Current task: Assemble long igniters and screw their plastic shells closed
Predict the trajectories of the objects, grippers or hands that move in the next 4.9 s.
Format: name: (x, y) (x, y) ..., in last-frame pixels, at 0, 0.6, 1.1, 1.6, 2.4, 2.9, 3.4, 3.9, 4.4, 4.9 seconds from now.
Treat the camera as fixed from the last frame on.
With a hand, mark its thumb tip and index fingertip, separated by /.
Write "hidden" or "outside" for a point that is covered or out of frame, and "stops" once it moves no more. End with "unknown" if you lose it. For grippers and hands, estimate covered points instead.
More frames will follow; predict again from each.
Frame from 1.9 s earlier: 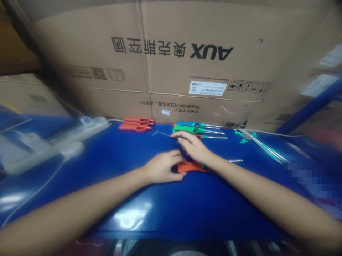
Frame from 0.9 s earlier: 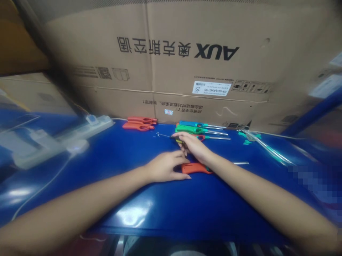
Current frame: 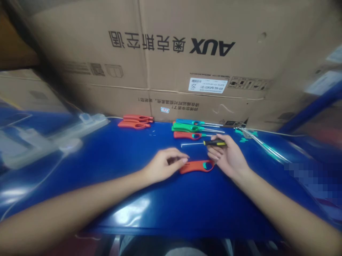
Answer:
tiny screw: (182, 146) (183, 151) (182, 152) (182, 155) (182, 151) (183, 151) (183, 150) (183, 150) (184, 152) (186, 160)
left hand: (188, 162)/(189, 159) (182, 154)/(184, 151) (182, 151)/(184, 156) (183, 154)/(181, 156) (183, 152)/(182, 147) (181, 153)/(182, 148) (183, 153)/(182, 148) (182, 152)/(182, 147) (184, 156)/(184, 153) (187, 163)/(185, 164)
right hand: (215, 134)/(214, 140) (218, 137)/(215, 143) (217, 140)/(213, 146) (218, 139)/(214, 146) (219, 137)/(214, 144) (219, 136)/(214, 144) (215, 138)/(212, 142) (213, 145)/(213, 146) (218, 137)/(221, 140) (214, 140)/(223, 129)

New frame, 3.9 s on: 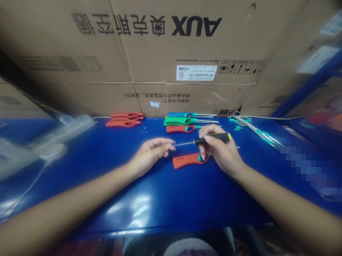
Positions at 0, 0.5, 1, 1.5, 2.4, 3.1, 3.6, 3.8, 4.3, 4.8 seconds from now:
black and yellow screwdriver: (204, 141) (207, 138) (207, 137) (202, 142) (202, 145) (200, 148) (200, 148) (199, 149) (196, 147) (196, 145)
tiny screw: (174, 145) (176, 147) (178, 155) (182, 166) hidden hidden hidden hidden hidden hidden
left hand: (173, 147)/(174, 142) (176, 151)/(176, 147) (180, 158)/(179, 158) (183, 171)/(183, 171) (179, 174)/(187, 160) (180, 176)/(187, 163) (181, 177)/(188, 163) (181, 176)/(189, 163) (181, 176)/(188, 163) (183, 179)/(188, 165)
right hand: (204, 136)/(204, 138) (209, 128)/(212, 131) (205, 131)/(214, 119) (194, 151)/(203, 124) (195, 154)/(205, 127) (194, 157)/(202, 131) (194, 159)/(202, 132) (194, 160)/(201, 132) (192, 158)/(195, 129) (193, 157)/(194, 131)

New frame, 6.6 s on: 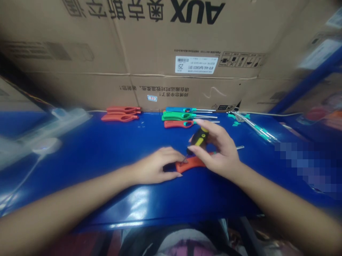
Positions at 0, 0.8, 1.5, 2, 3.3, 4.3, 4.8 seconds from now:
black and yellow screwdriver: (197, 140) (197, 145) (199, 146) (198, 145) (192, 146) stops
right hand: (192, 149)/(194, 120) (198, 148)/(190, 128) (193, 153)/(190, 134) (199, 146)/(193, 125) (197, 149)/(186, 129) (201, 151)/(188, 132) (200, 146)/(188, 128)

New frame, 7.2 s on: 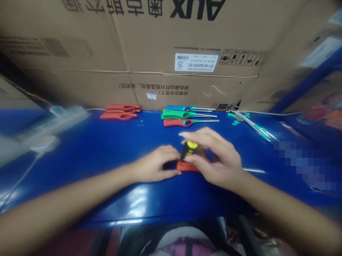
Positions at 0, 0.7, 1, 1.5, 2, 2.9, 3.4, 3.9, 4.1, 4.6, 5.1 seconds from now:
black and yellow screwdriver: (188, 149) (192, 147) (229, 110) (231, 123) (224, 125) (227, 126) (228, 126) (225, 124) (225, 123) (228, 127) (232, 132)
orange long igniter: (191, 167) (192, 166) (186, 152) (178, 142) (176, 122) stops
red plastic shell half: (122, 107) (122, 107) (122, 107) (122, 107) (122, 107) (122, 107) (122, 107) (122, 107) (122, 107) (129, 107) (147, 108)
red plastic shell half: hidden hidden hidden hidden hidden hidden hidden hidden hidden (128, 111) (142, 114)
left hand: (181, 174)/(183, 168) (182, 174)/(186, 165) (171, 158)/(179, 147) (170, 144)/(171, 137) (170, 126)/(168, 120) (176, 122)/(172, 118) (174, 122)/(171, 118) (174, 124)/(171, 118) (169, 118)/(167, 113) (127, 110)/(124, 107) (143, 120)/(140, 123)
right hand: (187, 157)/(180, 138) (185, 154)/(186, 138) (224, 110)/(232, 96) (228, 126)/(225, 123) (227, 137)/(222, 131) (230, 141)/(225, 134) (232, 138)/(226, 132) (229, 137)/(224, 130) (224, 133)/(223, 129) (208, 133)/(210, 129) (196, 140)/(191, 129)

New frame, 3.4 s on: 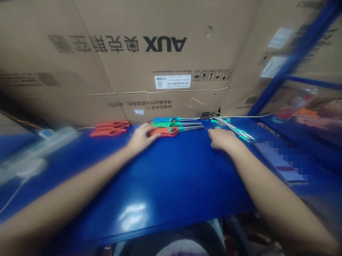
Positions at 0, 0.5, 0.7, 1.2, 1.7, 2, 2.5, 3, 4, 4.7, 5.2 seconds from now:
black and yellow screwdriver: (208, 132) (206, 131) (206, 130) (209, 134) (213, 138) stops
red plastic shell half: (113, 124) (113, 124) (113, 124) (116, 126) (128, 127) (161, 153) (162, 160) (163, 157) (166, 161) (164, 174) (165, 165)
red plastic shell half: hidden hidden hidden (117, 128) (128, 129) (158, 155) (155, 163) (157, 160) (149, 156) (153, 160) (158, 154)
left hand: (161, 134)/(158, 130) (160, 136)/(158, 130) (155, 131)/(154, 126) (116, 126)/(113, 125) (130, 135)/(128, 138) (161, 164)/(160, 165) (160, 167)/(165, 156) (157, 160)/(162, 152) (157, 161)/(158, 148) (160, 169)/(163, 159) (158, 163)/(163, 158)
right hand: (215, 143)/(210, 138) (212, 143)/(208, 137) (207, 139)/(207, 136) (193, 140)/(194, 137) (181, 149)/(176, 139) (170, 162)/(165, 148) (171, 165)/(173, 163) (169, 166)/(177, 161) (177, 154)/(183, 159) (177, 164)/(174, 161) (177, 158)/(177, 158)

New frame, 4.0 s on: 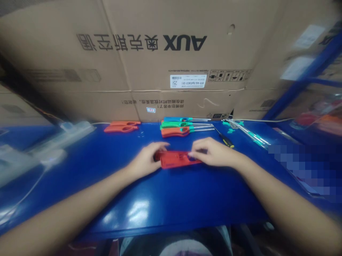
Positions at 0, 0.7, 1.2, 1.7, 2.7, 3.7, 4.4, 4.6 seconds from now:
red plastic shell half: (178, 160) (175, 173) (176, 165) (177, 162) (179, 163) (179, 164) (178, 163) (174, 163)
red plastic shell half: (165, 154) (170, 157) (175, 152) (176, 150) (179, 150) stops
metal igniter tube with white wire: hidden hidden hidden hidden (236, 124) (239, 123) (237, 111) (220, 115)
left hand: (168, 160)/(170, 146) (172, 167)/(175, 157) (169, 162)/(175, 157) (170, 158)/(172, 155) (171, 169)/(176, 160) (171, 169)/(175, 161) (168, 168)/(174, 162) (163, 169)/(169, 164)
right hand: (189, 154)/(196, 160) (188, 164)/(185, 161) (189, 158)/(188, 158) (187, 158)/(185, 155) (236, 131)/(244, 125) (241, 127)/(243, 125) (233, 112)/(234, 115) (217, 117)/(217, 120)

